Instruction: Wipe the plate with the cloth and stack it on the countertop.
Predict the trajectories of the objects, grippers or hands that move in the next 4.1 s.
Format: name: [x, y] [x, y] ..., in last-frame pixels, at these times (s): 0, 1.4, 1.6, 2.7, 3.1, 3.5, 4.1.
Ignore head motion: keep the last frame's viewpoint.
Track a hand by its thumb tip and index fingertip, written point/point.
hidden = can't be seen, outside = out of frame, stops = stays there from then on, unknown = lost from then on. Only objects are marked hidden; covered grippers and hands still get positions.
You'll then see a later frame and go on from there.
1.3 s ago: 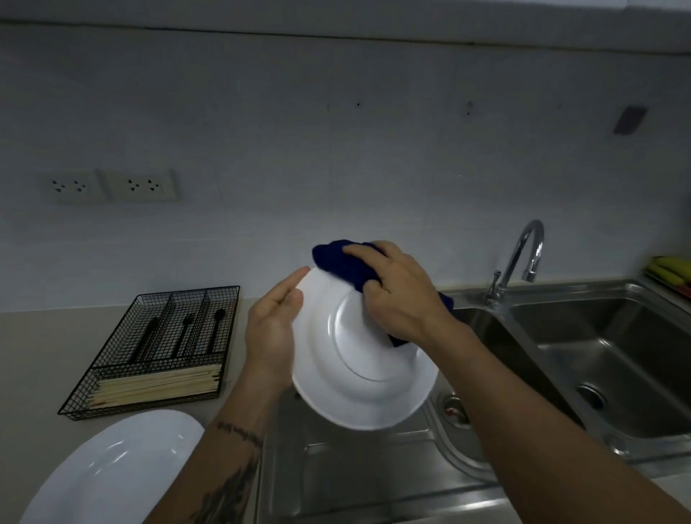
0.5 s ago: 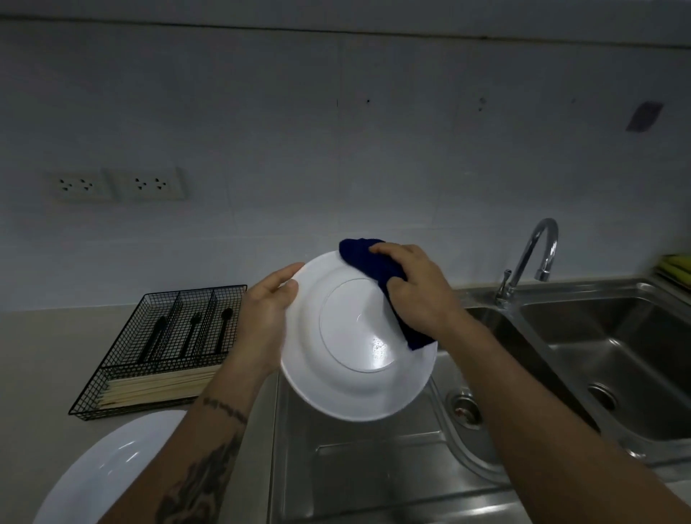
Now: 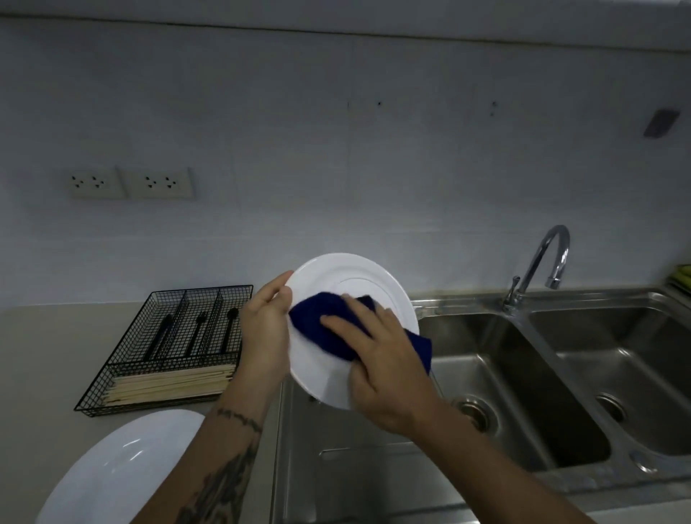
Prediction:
white plate: [348, 327] [282, 351] [224, 393] [138, 500] [141, 500] [139, 498] [7, 483]
stack of white plates: [119, 473] [119, 473] [119, 473] [119, 473] [119, 473] [126, 517] outside
dark blue cloth: [345, 326] [351, 394] [297, 402] [298, 478] [290, 452] stops
left hand: [291, 294]/[298, 274] [234, 355]/[232, 319] [159, 413]/[163, 368] outside outside outside outside
right hand: [356, 362]/[327, 319] [349, 385]/[321, 353] [303, 388]/[277, 354] [280, 468]/[290, 415] [236, 445]/[243, 409] [219, 458]/[202, 448] [117, 443]/[78, 419]

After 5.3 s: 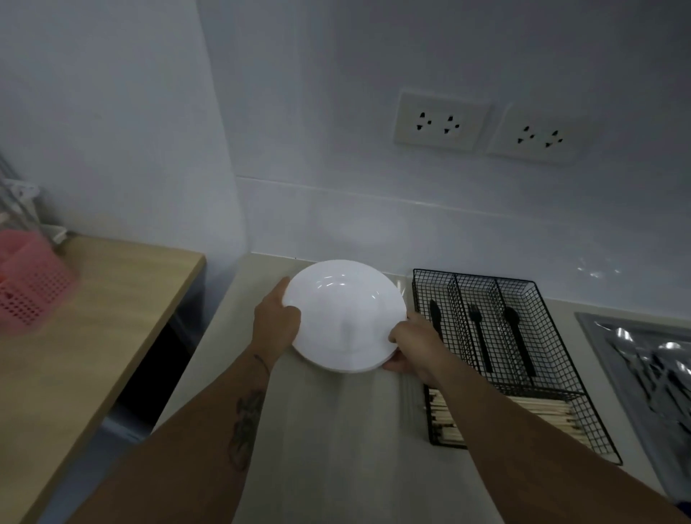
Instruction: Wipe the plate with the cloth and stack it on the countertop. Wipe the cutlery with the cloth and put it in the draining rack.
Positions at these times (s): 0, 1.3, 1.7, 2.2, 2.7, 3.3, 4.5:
white plate: [344, 314] [327, 286] stops
stack of white plates: [344, 321] hidden [313, 291] stops
left hand: [290, 312]/[287, 281] [352, 302]/[345, 274] [518, 359]/[512, 324] outside outside outside outside
right hand: [393, 340]/[385, 318] [474, 344]/[475, 308] [683, 438]/[660, 392] outside outside outside outside

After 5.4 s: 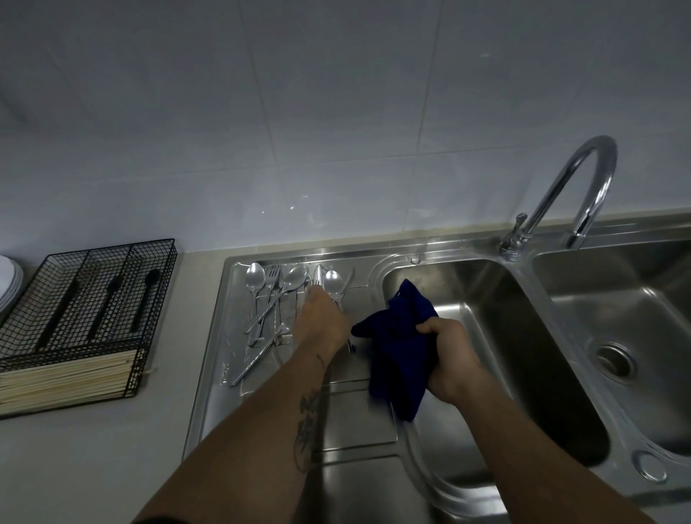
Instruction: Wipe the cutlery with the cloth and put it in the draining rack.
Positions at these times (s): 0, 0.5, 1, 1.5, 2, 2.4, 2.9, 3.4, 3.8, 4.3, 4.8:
dark blue cloth: [399, 349] [424, 357] [412, 359] [360, 334] [326, 340] [341, 333] [317, 349] [330, 369] [320, 356] [313, 345] [309, 348]
pair of metal spoons: [334, 294] [339, 294] [343, 289] [314, 301] [257, 318] [241, 327] [243, 323] [251, 325] [251, 312] [236, 313] [240, 313]
left hand: [332, 309]/[323, 299] [349, 316]/[342, 315] [343, 316]/[343, 319] [299, 325]/[307, 320] [244, 354]/[250, 357] [212, 360]/[214, 362] [217, 357]/[220, 361] [224, 358]/[228, 363] [225, 343]/[229, 348] [222, 354]/[224, 363] [222, 351]/[231, 360]
right hand: [414, 333]/[402, 318] [442, 339]/[432, 326] [428, 341]/[421, 329] [375, 323]/[357, 308] [281, 329]/[298, 324] [293, 321]/[314, 317] [269, 346]/[287, 324] [273, 350]/[285, 344] [265, 327]/[270, 319] [264, 320]/[279, 309] [254, 321]/[261, 317]

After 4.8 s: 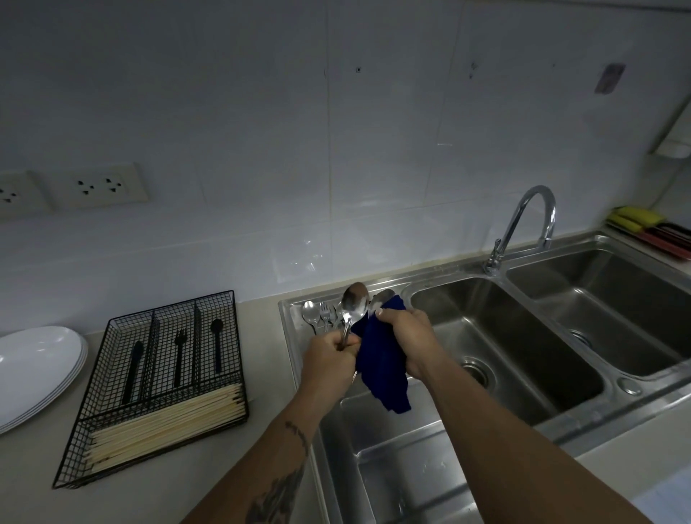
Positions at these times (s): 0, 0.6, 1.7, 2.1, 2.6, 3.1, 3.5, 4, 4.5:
dark blue cloth: [383, 354] [397, 365] [407, 352] [420, 355] [414, 346] [394, 344] [391, 339] [376, 343] [402, 346]
pair of metal spoons: [352, 320] [353, 305] [367, 340] [369, 353] [374, 343] [345, 372] [345, 367] [345, 351] [366, 332]
left hand: [354, 345]/[364, 349] [360, 314]/[363, 312] [366, 351]/[378, 355] [339, 370]/[353, 366] [380, 344]/[379, 333] [362, 349]/[374, 341] [354, 344]/[368, 342] [347, 343]/[364, 341] [379, 298]/[385, 293]
right hand: [377, 317]/[377, 315] [368, 331]/[366, 330] [390, 317]/[394, 301] [409, 320]/[407, 311] [413, 318]/[410, 307] [387, 310]/[396, 301] [390, 307]/[393, 300] [368, 314]/[372, 308] [385, 318]/[383, 304]

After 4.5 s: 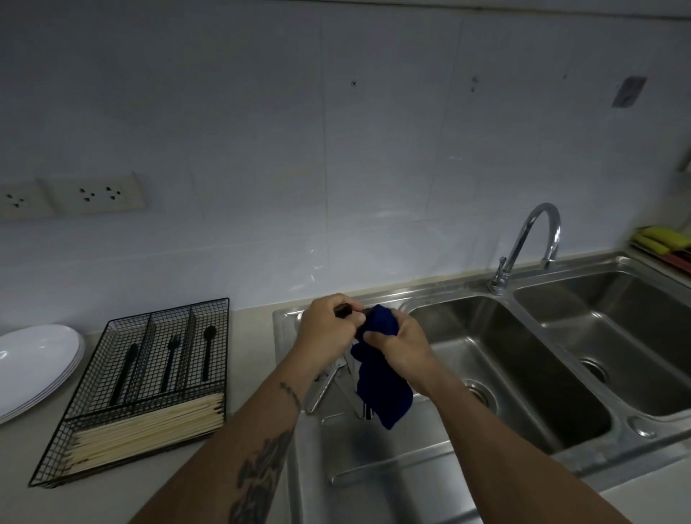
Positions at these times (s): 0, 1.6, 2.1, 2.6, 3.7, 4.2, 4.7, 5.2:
dark blue cloth: [381, 367] [269, 419] [268, 387] [285, 388] [371, 381] [387, 375] [376, 374] [376, 379]
pair of metal spoons: [341, 351] [195, 347] [194, 343] [214, 344] stops
left hand: [359, 315]/[365, 311] [183, 322]/[175, 310] [183, 302]/[190, 295] [208, 308]/[212, 311] [318, 342]/[311, 351] [324, 346]/[319, 350] [315, 336]/[312, 340] [299, 337]/[299, 342]
right hand: [365, 336]/[365, 321] [237, 395]/[243, 395] [247, 361]/[250, 353] [271, 363]/[271, 355] [378, 366]/[360, 347] [388, 358]/[375, 333] [377, 355]/[369, 335] [377, 360]/[371, 340]

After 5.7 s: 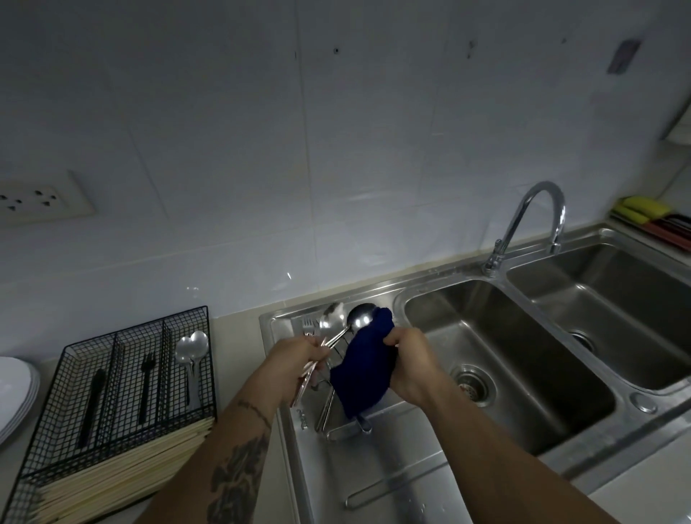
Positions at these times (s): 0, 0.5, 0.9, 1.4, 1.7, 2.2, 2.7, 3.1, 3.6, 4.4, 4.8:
dark blue cloth: [365, 363] [379, 352] [380, 352] [377, 342] [367, 337] [358, 359] [355, 389] [357, 403] [356, 339] [399, 329] [397, 340]
pair of metal spoons: [331, 338] [337, 356] [338, 357] [333, 351] [328, 346] [329, 322] [306, 310] [303, 306] [316, 355] [338, 332] [351, 336]
left hand: [326, 357]/[328, 353] [336, 380]/[349, 370] [343, 380]/[347, 370] [341, 368]/[338, 359] [339, 362]/[339, 353] [333, 321]/[336, 320] [304, 303]/[309, 306] [296, 296]/[297, 300] [330, 343]/[321, 340] [305, 345]/[323, 340] [358, 347]/[359, 331]
right hand: [381, 349]/[365, 337] [381, 332]/[385, 320] [382, 325]/[392, 319] [378, 321]/[386, 312] [367, 317]/[371, 311] [345, 337]/[347, 324] [335, 372]/[338, 351] [338, 384]/[338, 364] [349, 320]/[355, 309] [389, 309]/[409, 294] [386, 318]/[406, 305]

